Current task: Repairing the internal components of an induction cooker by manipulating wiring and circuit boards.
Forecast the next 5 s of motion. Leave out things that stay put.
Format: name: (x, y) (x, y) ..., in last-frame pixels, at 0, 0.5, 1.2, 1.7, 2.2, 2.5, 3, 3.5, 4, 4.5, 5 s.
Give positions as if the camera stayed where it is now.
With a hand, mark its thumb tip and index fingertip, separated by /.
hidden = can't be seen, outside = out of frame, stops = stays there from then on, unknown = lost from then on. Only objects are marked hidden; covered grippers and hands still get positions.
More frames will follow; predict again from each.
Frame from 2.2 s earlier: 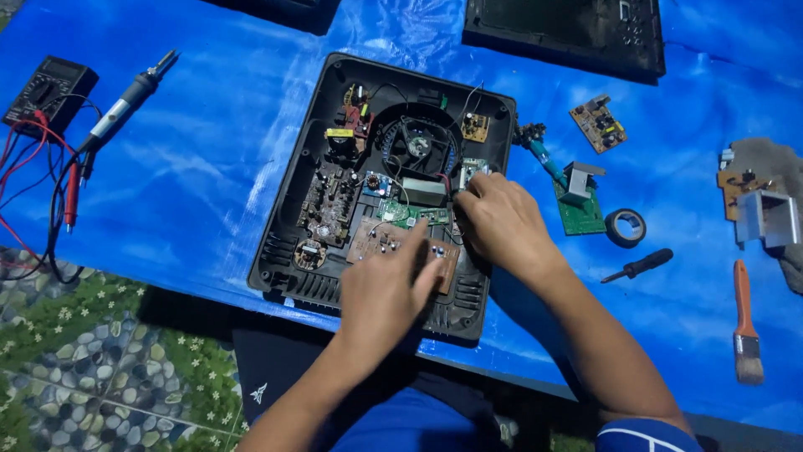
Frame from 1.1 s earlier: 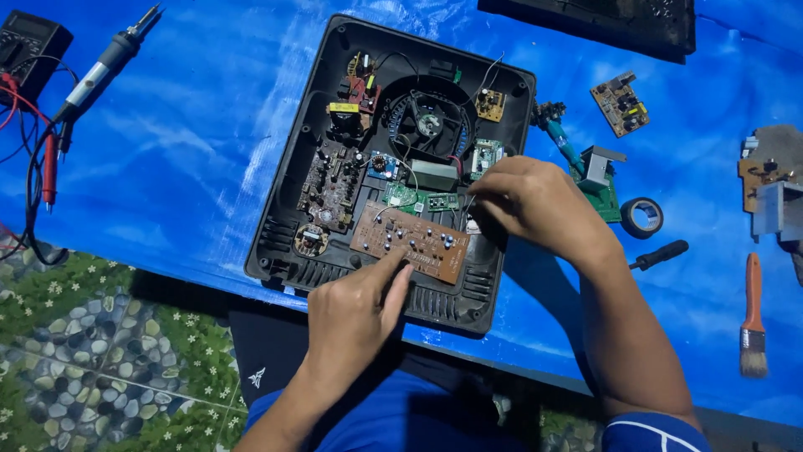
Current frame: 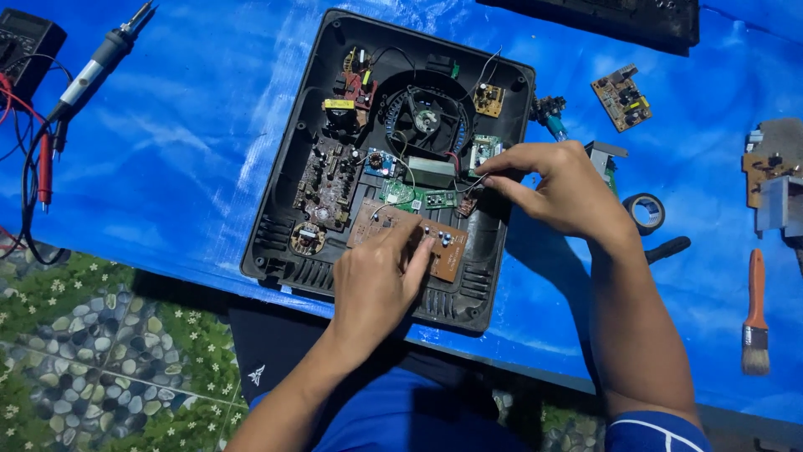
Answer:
thin white wire: (476, 185) (478, 188) (488, 199) (479, 197) (461, 211) (467, 220) (507, 219) (493, 214) (489, 209) (486, 203) (483, 201)
left hand: (426, 241)/(417, 226) (437, 218)/(430, 197) (461, 227)/(470, 219) (461, 232)/(457, 199) (453, 220)/(464, 213) (457, 227)/(471, 223) (435, 233)/(443, 218) (496, 251)/(469, 226) (504, 251)/(466, 232) (491, 240)/(456, 215) (498, 244)/(460, 225)
right hand: (495, 176)/(481, 167) (493, 180)/(478, 168) (496, 184)/(480, 173) (493, 190)/(476, 177) (473, 213)/(457, 197) (483, 213)/(471, 212) (511, 191)/(506, 186) (501, 186)/(498, 182) (499, 182)/(496, 179) stops

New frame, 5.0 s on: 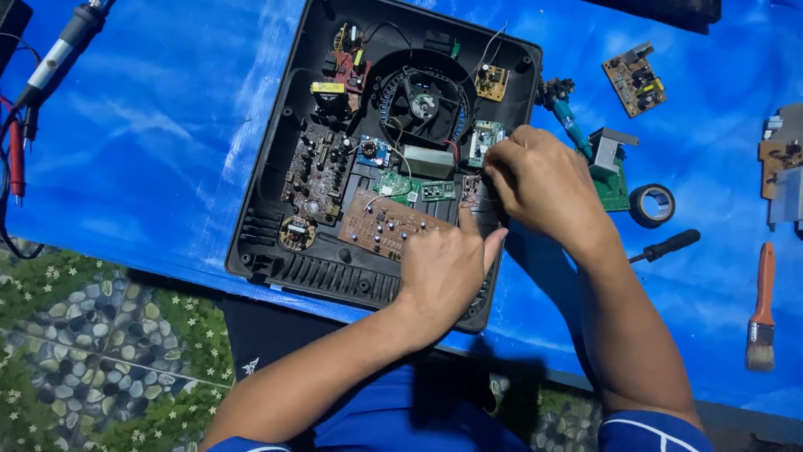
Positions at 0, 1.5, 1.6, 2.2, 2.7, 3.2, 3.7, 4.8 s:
left hand: (498, 233)/(458, 211) (501, 232)/(455, 209) (500, 233)/(454, 208) (498, 234)/(454, 206) (500, 233)/(455, 211) (501, 235)/(458, 213) (501, 234)/(457, 213) (489, 245)/(463, 250)
right hand: (498, 169)/(493, 165) (488, 171)/(486, 172) (486, 169)/(486, 173) (486, 170)/(485, 173) (487, 172)/(483, 175) (487, 175)/(481, 179) (483, 174)/(481, 181) (461, 197)/(456, 202)

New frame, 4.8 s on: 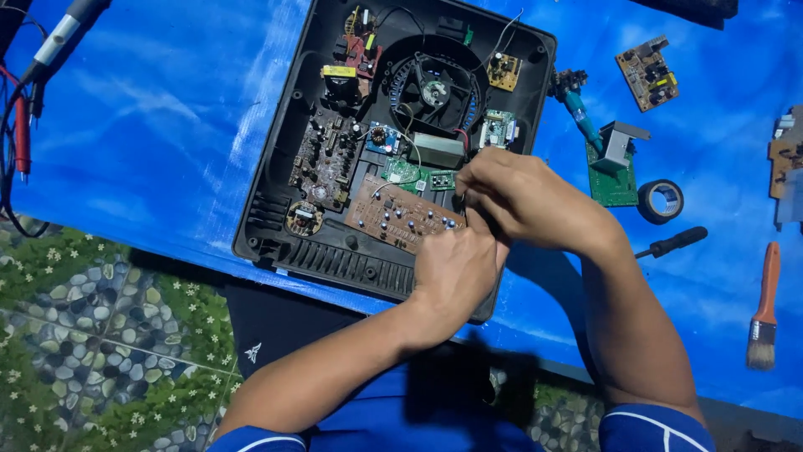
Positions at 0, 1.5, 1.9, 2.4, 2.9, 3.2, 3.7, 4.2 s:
thin white wire: hidden (460, 206) (460, 204) (467, 200) (467, 199) (468, 202) (455, 223) (453, 221)
left hand: (496, 240)/(470, 244) (437, 223)/(442, 202) (434, 218)/(440, 204) (451, 217)/(451, 196) (453, 215)/(453, 199) (450, 215)/(453, 204) (431, 238)/(430, 205) (420, 250)/(420, 227)
right hand: (473, 190)/(467, 194) (486, 204)/(472, 202) (492, 198)/(479, 189) (493, 195)/(480, 186) (493, 199)/(479, 190) (488, 210)/(476, 190) (482, 223)/(470, 215) (470, 226)/(462, 218)

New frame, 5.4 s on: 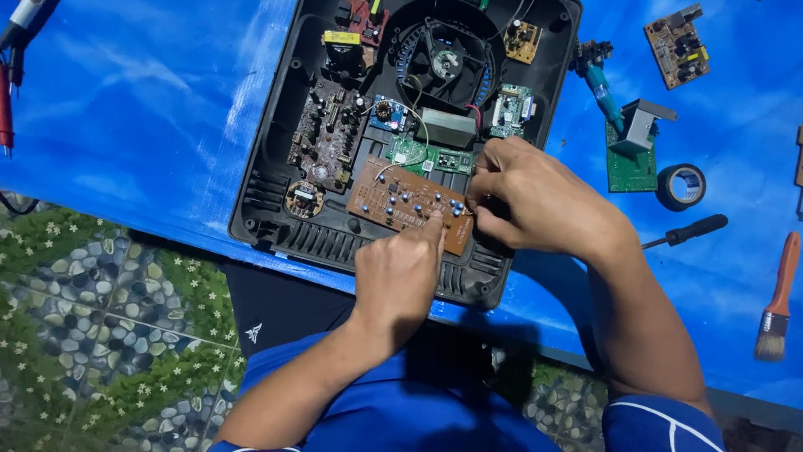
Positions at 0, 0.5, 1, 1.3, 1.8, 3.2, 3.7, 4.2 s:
left hand: (431, 234)/(429, 213) (432, 236)/(431, 212) (436, 229)/(434, 216) (430, 231)/(433, 212) (424, 233)/(431, 212) (430, 229)/(436, 214) (433, 231)/(438, 215) (443, 222)/(441, 201)
right hand: (484, 213)/(480, 202) (480, 218)/(481, 208) (466, 214)/(482, 210) (473, 212)/(482, 207) (470, 207)/(478, 204) (473, 211)/(475, 204) (475, 210)/(472, 187) (485, 207)/(478, 203)

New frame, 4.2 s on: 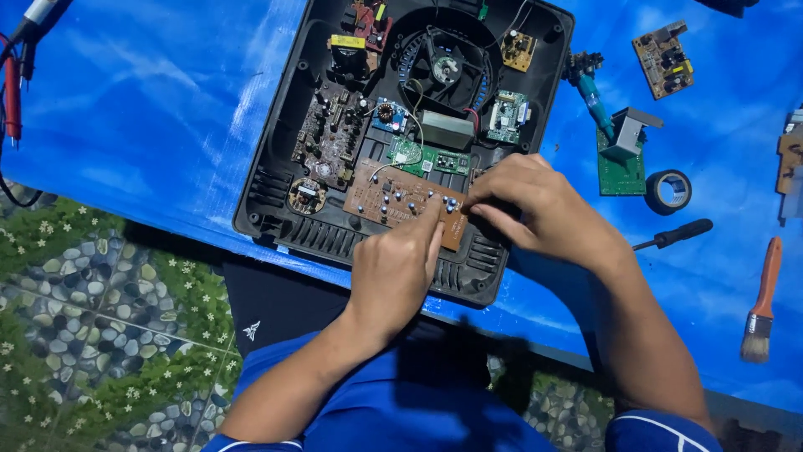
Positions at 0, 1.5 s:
left hand: (439, 220)/(436, 200) (444, 218)/(462, 205)

